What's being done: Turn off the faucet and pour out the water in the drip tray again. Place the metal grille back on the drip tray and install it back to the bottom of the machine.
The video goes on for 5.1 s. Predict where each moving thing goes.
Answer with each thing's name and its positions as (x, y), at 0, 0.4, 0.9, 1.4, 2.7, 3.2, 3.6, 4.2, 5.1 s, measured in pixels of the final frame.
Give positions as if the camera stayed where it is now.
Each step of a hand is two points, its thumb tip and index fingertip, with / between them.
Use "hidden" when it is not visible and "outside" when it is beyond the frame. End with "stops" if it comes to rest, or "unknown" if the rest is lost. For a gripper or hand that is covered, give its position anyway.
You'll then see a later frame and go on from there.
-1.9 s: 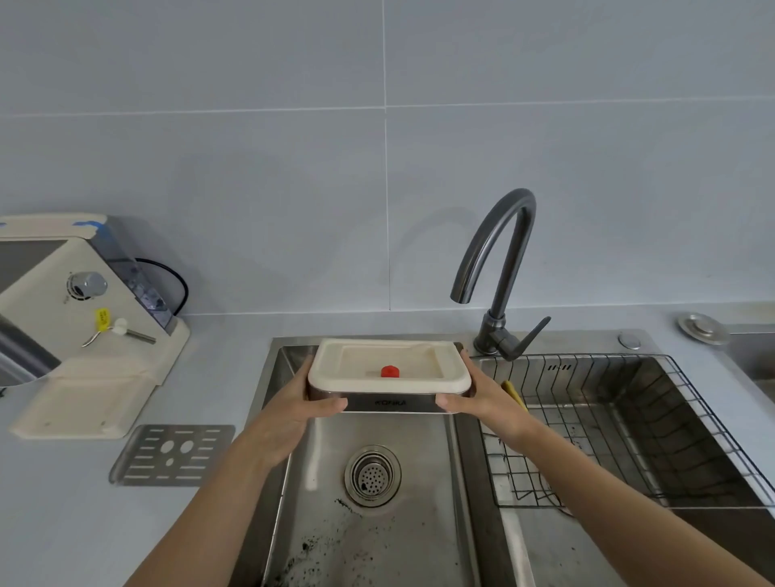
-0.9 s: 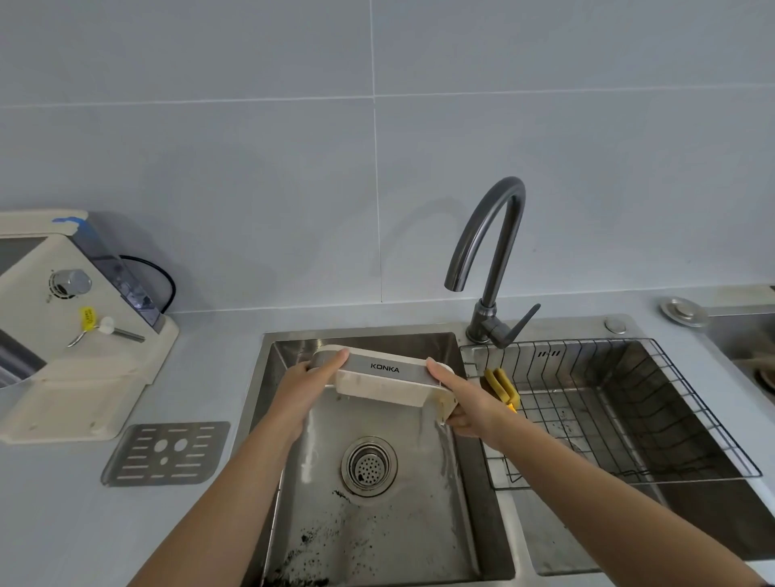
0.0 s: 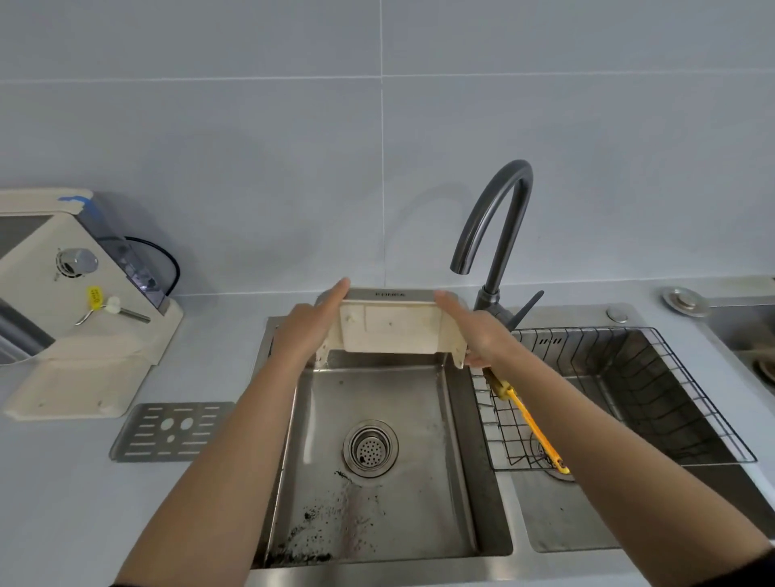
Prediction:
cream drip tray with red float: (389, 323) (389, 393) (394, 410) (393, 416) (352, 354) (240, 426) (162, 489) (163, 510) (157, 532)
left hand: (343, 279)/(330, 306) (366, 343)/(349, 375) (374, 354)/(358, 391) (363, 372)/(358, 406) (279, 387)/(283, 342) (108, 472)/(133, 431) (9, 544)/(47, 493) (19, 550)/(46, 519) (108, 431)/(119, 423)
right hand: (442, 286)/(452, 319) (423, 352)/(437, 396) (425, 363)/(440, 410) (430, 376)/(445, 410) (390, 365)/(392, 346) (254, 466)/(257, 440) (161, 541)/(152, 510) (150, 553)/(176, 526) (200, 440)/(225, 422)

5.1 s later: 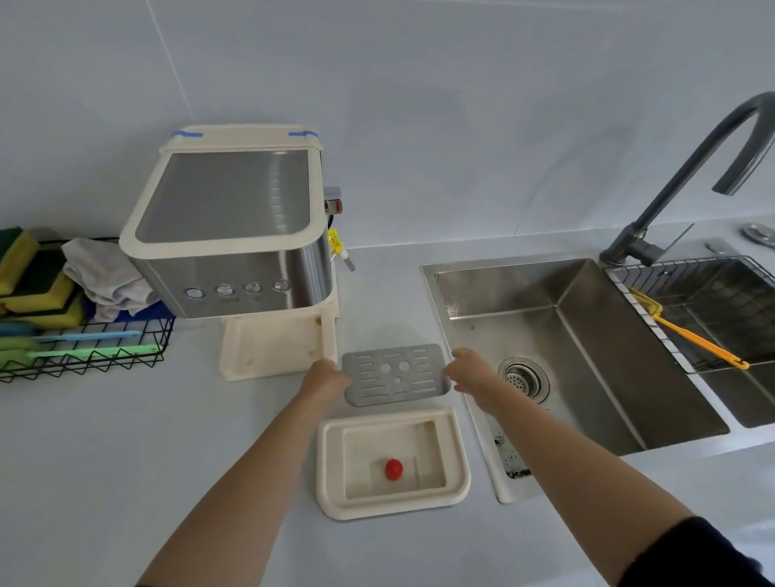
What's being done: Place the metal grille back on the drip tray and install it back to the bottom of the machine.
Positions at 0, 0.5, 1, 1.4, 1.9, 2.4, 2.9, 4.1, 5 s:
cream drip tray with red float: (392, 464) (392, 464) (392, 464) (392, 464) (392, 464) (392, 464) (392, 464) (389, 460) (342, 416)
slotted metal grille: (395, 374) (393, 374) (396, 375) (397, 378) (397, 379) (394, 416) (392, 456) (392, 461) (337, 415)
left hand: (346, 379)/(336, 374) (350, 376)/(348, 372) (344, 376)/(345, 373) (340, 382)/(345, 380) (347, 375)/(346, 376) (338, 412)/(330, 418) (337, 450)/(329, 462) (375, 526)/(343, 457) (305, 475)/(277, 408)
right hand: (452, 375)/(451, 360) (429, 370)/(421, 369) (449, 369)/(444, 366) (455, 369)/(453, 362) (440, 372)/(447, 369) (440, 407)/(458, 398) (436, 442)/(455, 436) (418, 513)/(441, 418) (363, 461)/(382, 376)

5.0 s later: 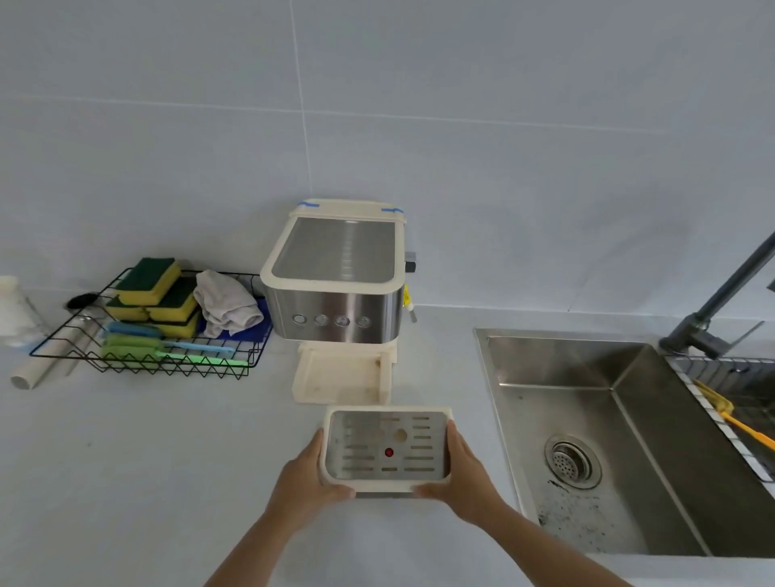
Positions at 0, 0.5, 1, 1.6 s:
cream drip tray with red float: (387, 455) (352, 404) (348, 392) (352, 394)
slotted metal grille: (387, 445) (346, 392) (339, 379) (343, 377)
left hand: (355, 493)/(338, 429) (315, 428)/(302, 382) (310, 411)/(295, 375) (311, 405)/(300, 366)
right hand: (407, 493)/(431, 419) (366, 427)/(385, 372) (355, 410)/(375, 363) (357, 410)/(377, 374)

